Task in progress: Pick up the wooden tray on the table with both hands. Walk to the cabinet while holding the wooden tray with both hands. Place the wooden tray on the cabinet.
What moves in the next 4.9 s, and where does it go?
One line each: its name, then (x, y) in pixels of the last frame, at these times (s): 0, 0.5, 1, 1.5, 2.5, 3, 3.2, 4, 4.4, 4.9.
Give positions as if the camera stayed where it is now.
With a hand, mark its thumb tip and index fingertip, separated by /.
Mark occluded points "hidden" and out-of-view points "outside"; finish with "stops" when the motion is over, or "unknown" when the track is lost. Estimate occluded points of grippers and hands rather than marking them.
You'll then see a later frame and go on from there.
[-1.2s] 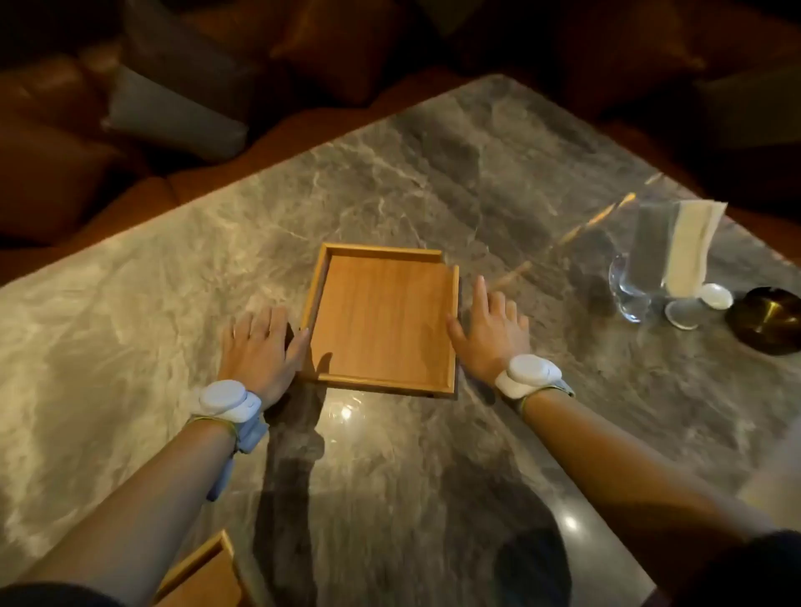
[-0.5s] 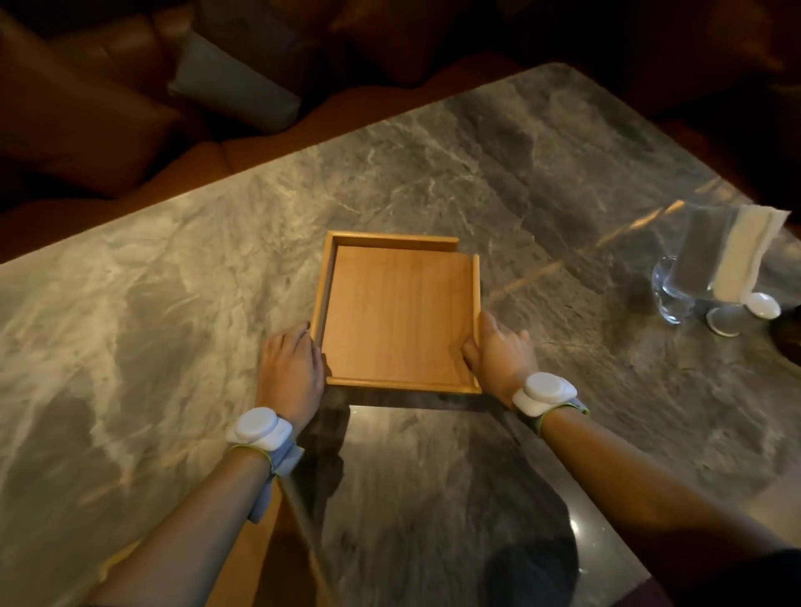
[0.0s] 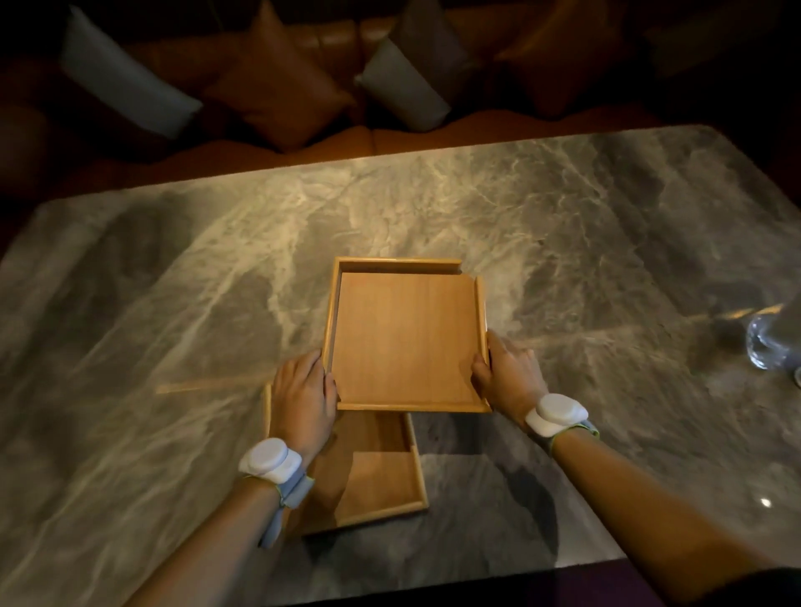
square wooden tray: (407, 337) (332, 439) (335, 448) (334, 451) outside hidden hidden hidden hidden hidden
square wooden tray: (350, 461) (350, 461) (350, 461) (340, 459) outside hidden hidden hidden hidden hidden
left hand: (328, 374)/(325, 368) (259, 500)/(256, 493) (269, 512)/(264, 501) (268, 493)/(266, 524) unknown
right hand: (477, 352)/(480, 341) (402, 438)/(406, 419) (399, 451)/(408, 416) (407, 444)/(411, 442) outside unknown

